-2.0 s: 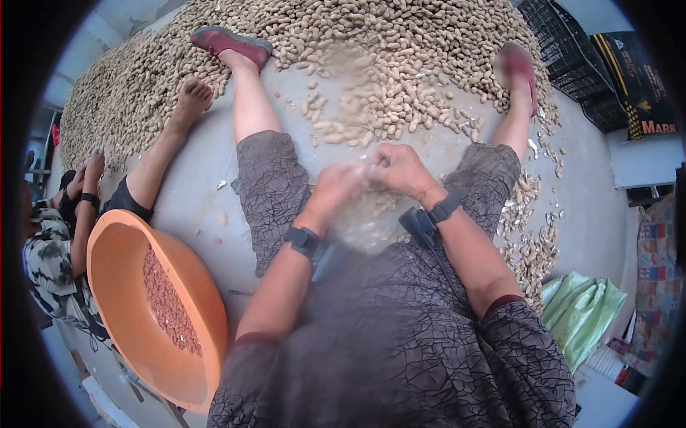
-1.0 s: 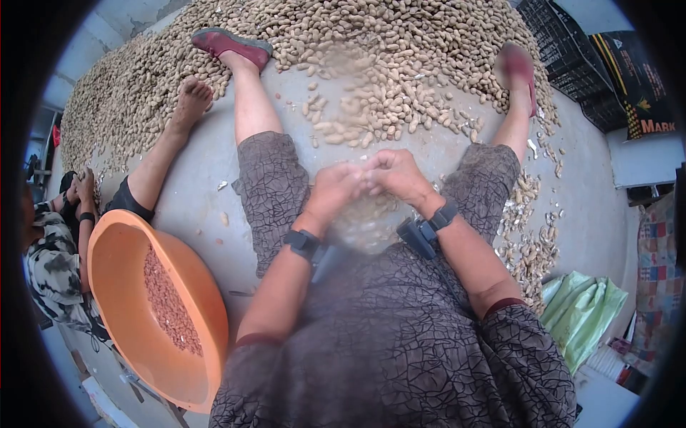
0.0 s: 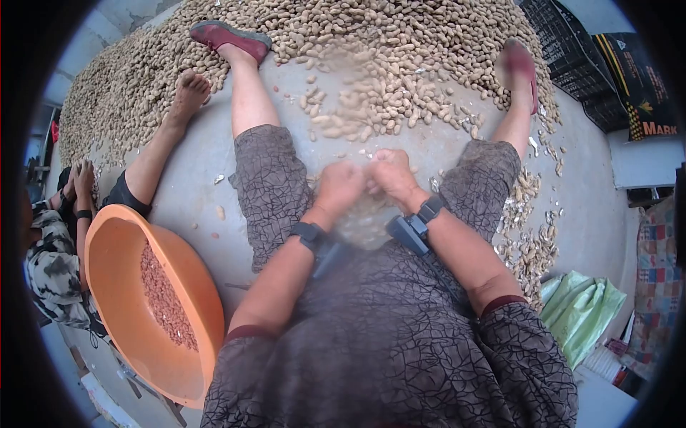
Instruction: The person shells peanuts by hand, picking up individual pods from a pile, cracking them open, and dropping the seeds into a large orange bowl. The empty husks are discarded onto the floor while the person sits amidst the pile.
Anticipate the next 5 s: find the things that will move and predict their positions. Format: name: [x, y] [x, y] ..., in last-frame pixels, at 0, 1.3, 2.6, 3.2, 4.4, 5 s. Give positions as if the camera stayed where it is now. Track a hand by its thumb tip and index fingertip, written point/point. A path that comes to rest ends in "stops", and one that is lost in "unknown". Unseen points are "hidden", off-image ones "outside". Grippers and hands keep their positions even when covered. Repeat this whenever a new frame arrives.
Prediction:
left hand: [355, 174]/[358, 175] [351, 159]/[351, 166] [359, 174]/[371, 164] [352, 181]/[362, 178] [336, 152]/[350, 156] [342, 161]/[349, 154]
right hand: [367, 167]/[369, 172] [361, 163]/[359, 165] [368, 169]/[363, 170] [362, 180]/[367, 181] [356, 144]/[359, 141] [374, 142]/[372, 143]

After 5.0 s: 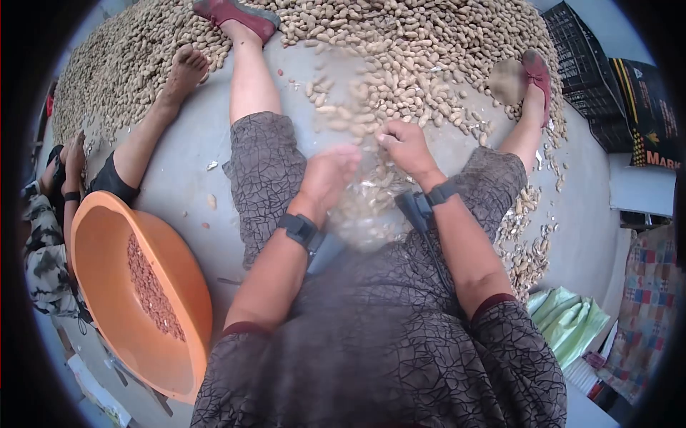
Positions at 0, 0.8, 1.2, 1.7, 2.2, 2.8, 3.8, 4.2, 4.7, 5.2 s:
peanut pod: [378, 133] [365, 159] [368, 159] [364, 157] [366, 149] [366, 152] [359, 158] [364, 155] [370, 161] hidden
left hand: [347, 155]/[355, 148] [379, 164]/[387, 148] [379, 174]/[391, 159] [371, 166]/[381, 153] [366, 155]/[374, 143] [357, 153]/[370, 144] [358, 150]/[374, 139] [355, 150]/[360, 162] [359, 159]/[366, 163] [325, 142]/[334, 143]
right hand: [383, 138]/[381, 138] [367, 167]/[350, 158] [373, 161]/[357, 154] [370, 154]/[358, 160] [373, 151]/[369, 158] [368, 154]/[368, 159] [369, 154]/[359, 155] [366, 161]/[362, 161] [380, 160]/[375, 159] [349, 186]/[353, 177]

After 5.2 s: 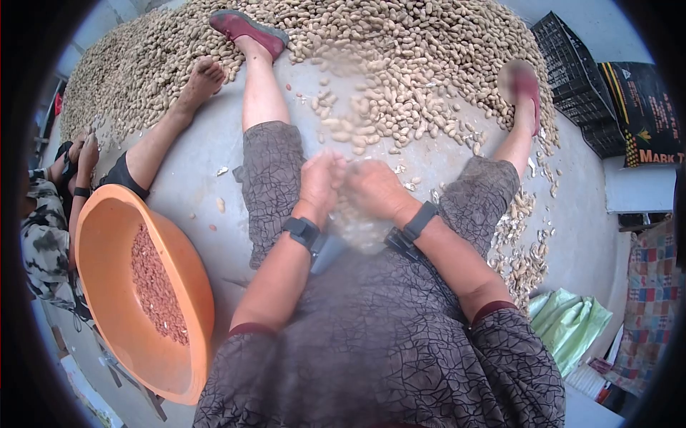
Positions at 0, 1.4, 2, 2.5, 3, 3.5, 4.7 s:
left hand: [330, 153]/[338, 153] [354, 163]/[360, 159] [358, 160]/[364, 157] [358, 159]/[364, 159] [365, 163]/[372, 154] [369, 170]/[378, 157] [359, 158]/[366, 154]
right hand: [352, 194]/[355, 186] [359, 168]/[361, 164] [371, 154]/[367, 159] [369, 156]/[367, 160] [364, 164]/[361, 156] [365, 165]/[354, 165] [367, 159]/[363, 167]

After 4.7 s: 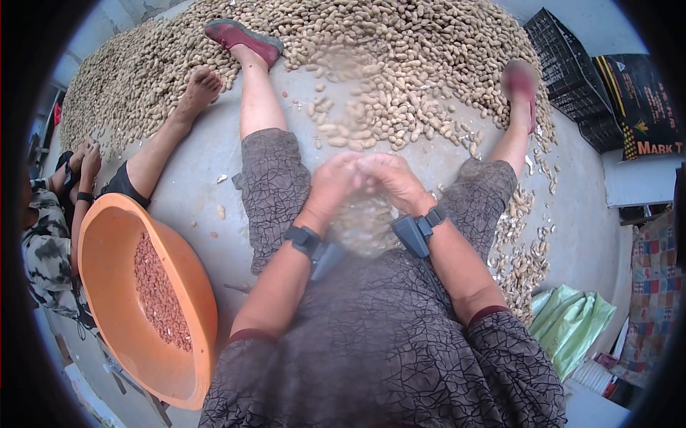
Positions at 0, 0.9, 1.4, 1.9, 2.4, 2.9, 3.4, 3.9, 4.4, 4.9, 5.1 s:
left hand: [355, 162]/[362, 158] [345, 160]/[355, 155] [349, 159]/[362, 159] [351, 166]/[358, 171] [357, 167]/[361, 169] [354, 169]/[358, 177] [355, 169]/[359, 175] [346, 162]/[348, 171] [356, 167]/[356, 181] [358, 171]/[363, 181] [362, 171]/[367, 181]
right hand: [363, 163]/[359, 171] [356, 166]/[352, 170] [360, 165]/[353, 165] [368, 166]/[365, 166] [362, 167]/[362, 170] [362, 178]/[365, 178] [363, 174]/[364, 177] [361, 169]/[363, 167] [361, 175]/[362, 173] [362, 171]/[363, 175] [367, 167]/[366, 172]

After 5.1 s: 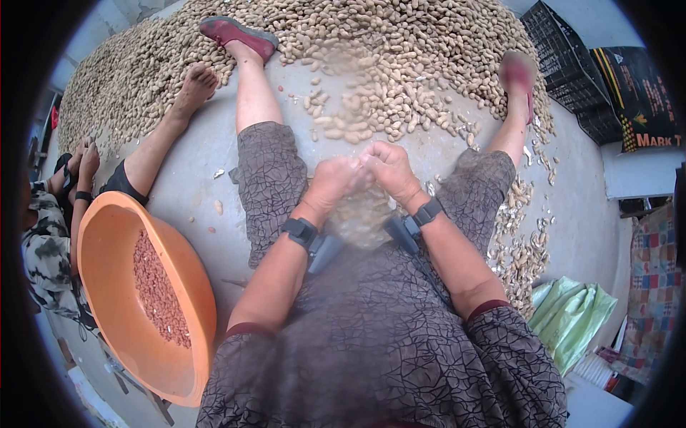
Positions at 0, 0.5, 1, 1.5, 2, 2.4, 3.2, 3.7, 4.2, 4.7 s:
peanut pod: hidden hidden hidden hidden hidden hidden [387, 146] [373, 149] [361, 161] [363, 159]
left hand: [357, 161]/[363, 172] [353, 164]/[358, 169] [356, 166]/[362, 171] [355, 165]/[363, 166] [343, 164]/[350, 164] [344, 168]/[351, 162] [338, 163]/[346, 163] [340, 161]/[348, 161] [355, 165]/[361, 168] [360, 165]/[367, 162]
right hand: [362, 157]/[362, 163] [363, 157]/[364, 162] [360, 163]/[363, 163] [366, 162]/[364, 161] [373, 144]/[374, 141] [371, 141]/[374, 141] [384, 150]/[383, 150] [378, 153]/[377, 149] [365, 166]/[367, 161] [367, 161]/[367, 162]

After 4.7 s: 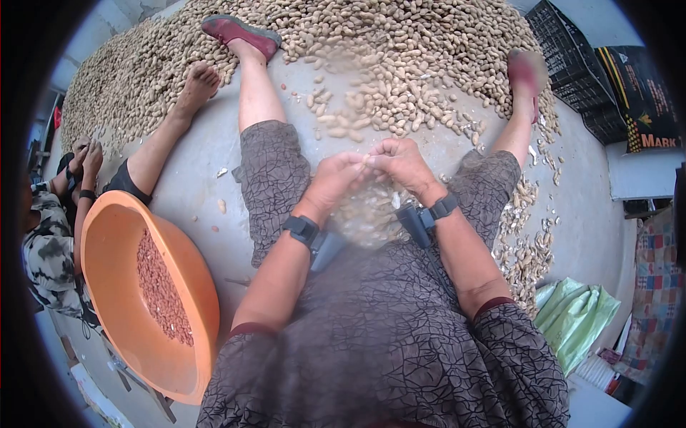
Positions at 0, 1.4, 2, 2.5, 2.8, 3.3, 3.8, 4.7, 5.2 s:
left hand: [364, 164]/[370, 161] [363, 162]/[366, 162] [369, 161]/[376, 150] [364, 169]/[377, 161] [362, 165]/[373, 156] [358, 157]/[365, 146] [356, 160]/[366, 149] [361, 169]/[368, 163] [358, 169]/[364, 166]
right hand: [371, 160]/[371, 161] [373, 157]/[369, 159] [360, 161]/[350, 159] [362, 158]/[354, 158] [361, 155]/[353, 160] [368, 154]/[364, 158] [368, 157]/[363, 159] [372, 166]/[368, 166] [369, 167]/[365, 169]

